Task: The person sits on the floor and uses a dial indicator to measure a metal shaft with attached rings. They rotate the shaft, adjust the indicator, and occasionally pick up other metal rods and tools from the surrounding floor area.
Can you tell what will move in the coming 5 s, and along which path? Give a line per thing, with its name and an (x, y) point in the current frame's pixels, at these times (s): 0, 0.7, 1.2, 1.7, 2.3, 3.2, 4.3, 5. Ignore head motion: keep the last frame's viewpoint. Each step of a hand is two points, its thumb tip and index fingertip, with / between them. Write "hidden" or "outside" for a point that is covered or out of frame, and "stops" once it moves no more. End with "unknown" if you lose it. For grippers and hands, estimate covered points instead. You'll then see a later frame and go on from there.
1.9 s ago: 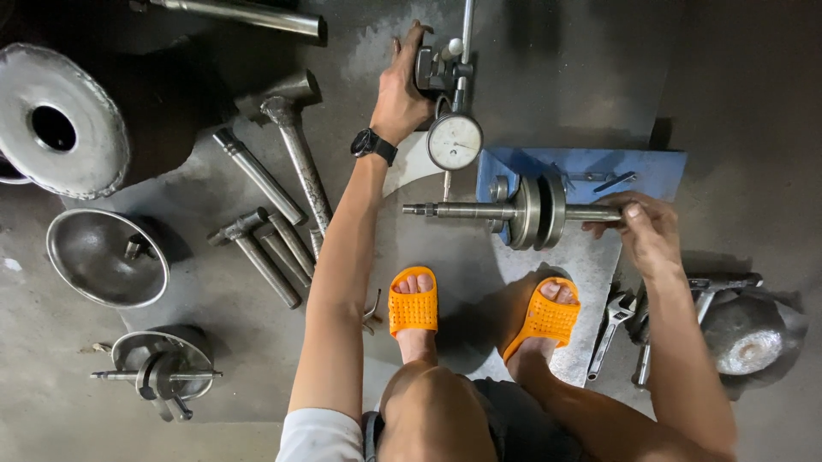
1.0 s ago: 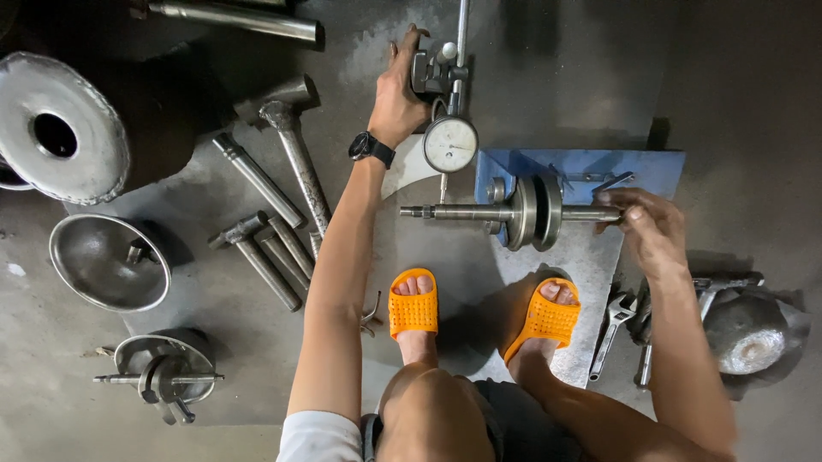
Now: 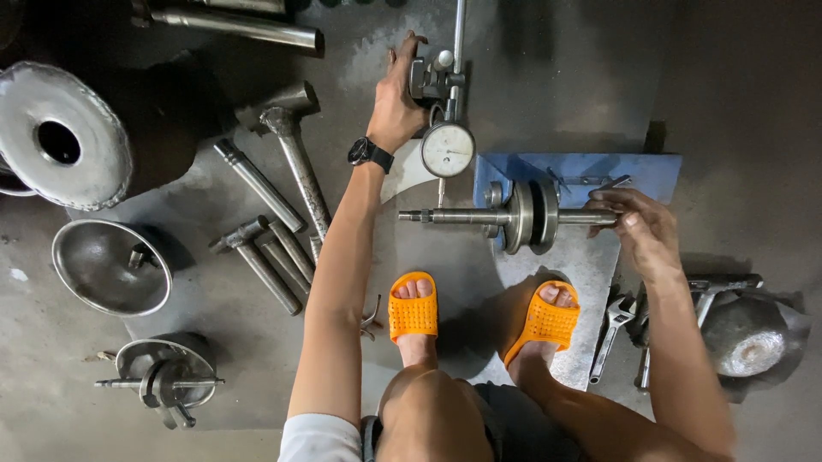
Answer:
steel crankshaft with connecting rod: (530, 216) (530, 212) (530, 215) (547, 248) (770, 381) outside (560, 243) (535, 219)
left hand: (430, 98)/(420, 37) (432, 253)/(434, 241) (468, 242)/(465, 228) (504, 260)/(490, 261) (788, 325)/(763, 321) (476, 194)/(474, 189) (496, 259)/(494, 256) (474, 225)/(474, 229)
right hand: (625, 222)/(600, 200) (607, 224)/(602, 193) (613, 218)/(603, 192) (598, 253)/(608, 235) (709, 317)/(652, 275) outside (621, 251)/(630, 236) (584, 230)/(590, 212)

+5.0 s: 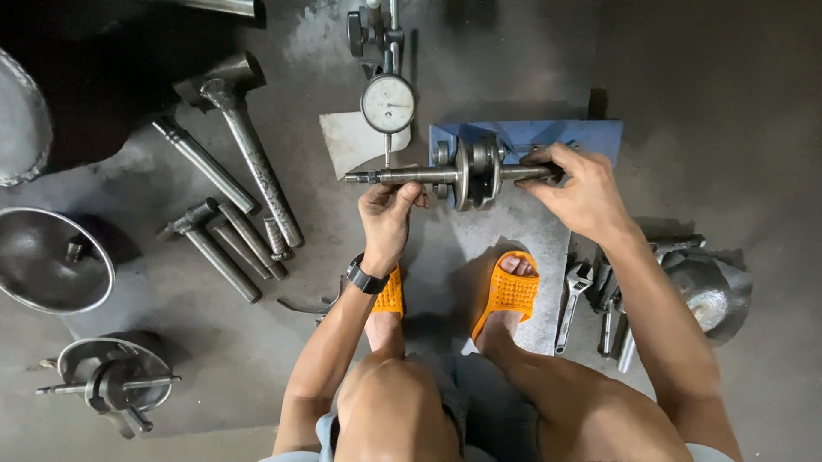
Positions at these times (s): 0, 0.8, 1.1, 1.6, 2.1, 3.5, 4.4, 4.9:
left hand: (417, 181)/(418, 186) (421, 239)/(422, 229) (420, 235)/(423, 227) stops
right hand: (522, 180)/(526, 160) (536, 166)/(542, 184) (538, 173)/(543, 168) (543, 172)/(546, 181) (540, 192)/(545, 158) (535, 184)/(540, 171) (540, 189)/(542, 164) (543, 186)/(540, 154)

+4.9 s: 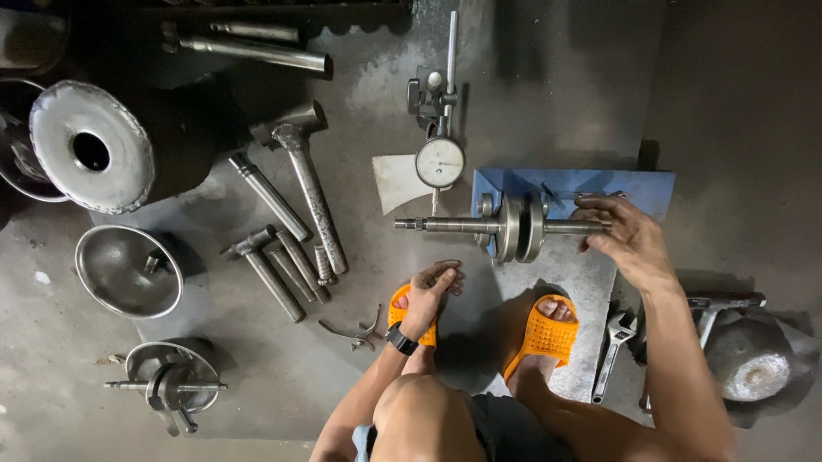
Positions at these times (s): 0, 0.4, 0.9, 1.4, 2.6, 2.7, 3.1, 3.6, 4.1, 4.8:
right hand: (585, 240)/(583, 208) (581, 233)/(583, 226) (594, 226)/(584, 218) (587, 233)/(582, 217) (591, 231)/(587, 226) (589, 239)/(588, 224) (591, 231)/(583, 217) (585, 244)/(592, 210) (581, 246)/(587, 215) (588, 234)/(586, 215)

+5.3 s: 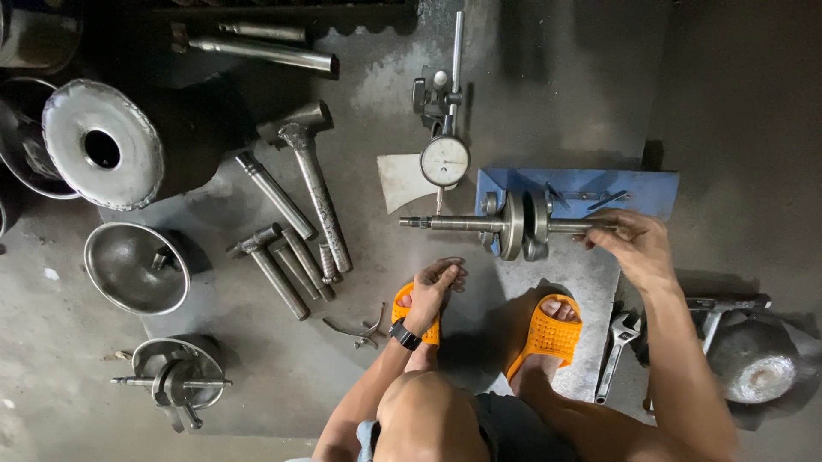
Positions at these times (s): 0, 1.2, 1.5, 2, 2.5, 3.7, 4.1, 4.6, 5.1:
steel crankshaft with connecting rod: (524, 225) (522, 224) (517, 217) (435, 270) (297, 340) stops
short ribbed metal wedge: (329, 262) (329, 262) (329, 262) hidden hidden (341, 265) (345, 330) (274, 422) (263, 385)
short thick steel rod: (297, 271) (297, 271) (297, 271) (297, 271) (297, 271) (297, 271) (297, 271) (300, 254) (254, 350)
left hand: (456, 270)/(463, 261) (454, 271)/(462, 261) (460, 235)/(457, 227) (295, 409)/(306, 385) (250, 440)/(245, 436) (322, 389)/(317, 387) (341, 354)/(303, 347) (268, 436)/(253, 439) (237, 414)/(226, 419)
right hand: (588, 236)/(590, 224) (586, 240)/(593, 218) (579, 227)/(590, 216) (486, 381)/(457, 332) (280, 358)/(271, 352) (344, 304)/(331, 300) (320, 349)/(311, 340) (301, 280)/(311, 272) (242, 387)/(262, 397)

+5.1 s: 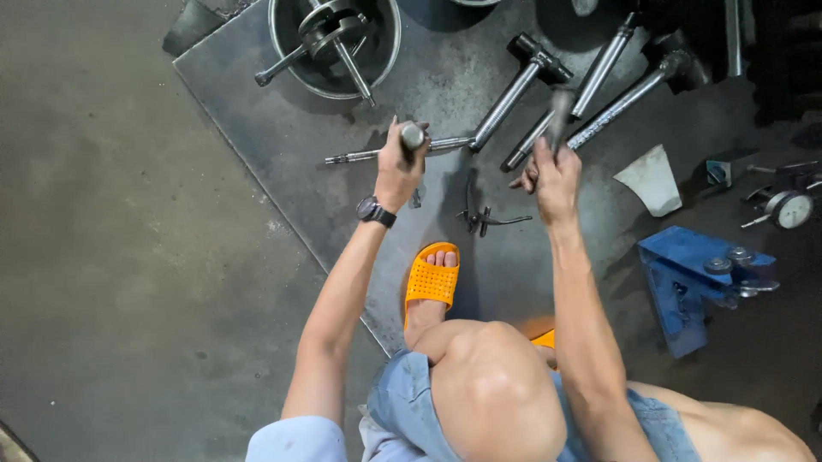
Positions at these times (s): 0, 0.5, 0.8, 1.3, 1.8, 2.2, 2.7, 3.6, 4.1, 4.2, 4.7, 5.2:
steel crankshaft with connecting rod: (396, 151) (396, 151) (396, 151) (396, 151) (408, 158) (648, 197) (731, 303) (672, 277) (650, 279) (649, 279) (650, 277) (641, 276)
short ribbed metal wedge: (410, 141) (413, 137) (454, 153) (539, 97) stops
short thick steel rod: (557, 124) (422, 134) (541, 142) (544, 136) stops
left hand: (428, 136)/(420, 126) (426, 133)/(418, 123) (461, 151)/(458, 131) (425, 186)/(428, 188) (393, 155)/(403, 147) (719, 203)/(711, 204) outside (737, 254)/(727, 256) (673, 266)/(669, 261) (653, 272)/(646, 267) (644, 278)/(637, 276) (638, 276)/(630, 274)
right hand: (546, 135)/(533, 161) (444, 152)/(450, 169) (522, 153)/(527, 156) (499, 138)/(504, 124) (486, 165)/(485, 167) (818, 309)/outside outside (767, 315)/(781, 312) (749, 322)/(735, 324) (745, 320)/(735, 320) (735, 327)/(748, 318) (727, 326)/(730, 321)

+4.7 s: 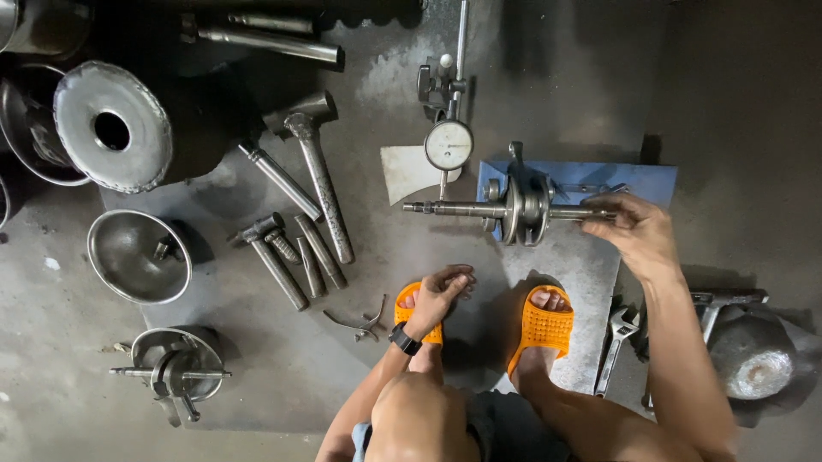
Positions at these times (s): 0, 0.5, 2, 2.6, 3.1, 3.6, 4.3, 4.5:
right hand: (583, 230)/(590, 203) (590, 222)/(589, 212) (584, 230)/(589, 189) (582, 232)/(590, 199) (584, 228)/(591, 205) (588, 224)/(593, 207) (582, 233)/(596, 184) (593, 205)/(633, 145)

